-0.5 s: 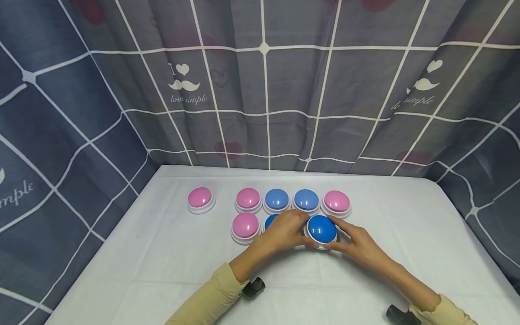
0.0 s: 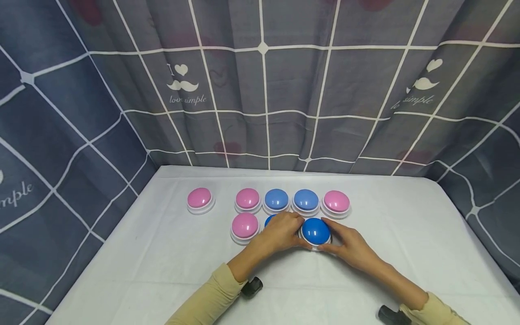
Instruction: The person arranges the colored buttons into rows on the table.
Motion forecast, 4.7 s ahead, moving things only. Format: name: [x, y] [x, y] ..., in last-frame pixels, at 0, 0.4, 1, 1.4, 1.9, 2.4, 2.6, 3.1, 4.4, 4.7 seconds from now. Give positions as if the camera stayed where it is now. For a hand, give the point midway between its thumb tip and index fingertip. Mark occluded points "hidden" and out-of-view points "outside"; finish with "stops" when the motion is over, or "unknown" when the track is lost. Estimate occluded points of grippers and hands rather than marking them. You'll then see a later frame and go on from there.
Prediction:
left hand: [307, 240] [303, 236] [300, 236] [301, 236] [278, 218] [210, 188] [188, 186] [178, 201] [186, 205] [187, 202]

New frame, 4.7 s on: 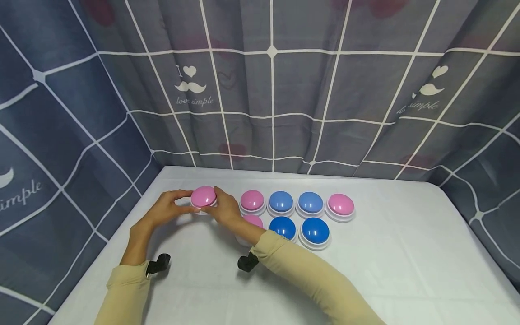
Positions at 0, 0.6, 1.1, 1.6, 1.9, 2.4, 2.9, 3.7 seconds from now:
pink button with white base: [203, 198] [263, 194] [323, 209] [353, 228] [354, 233] [352, 234] [352, 234] hidden
left hand: [193, 203] [254, 200] [314, 215] [346, 231] [346, 237] [343, 239] [342, 241] unknown
right hand: [205, 199] [267, 195] [328, 212] [359, 229] [360, 235] [359, 237] unknown

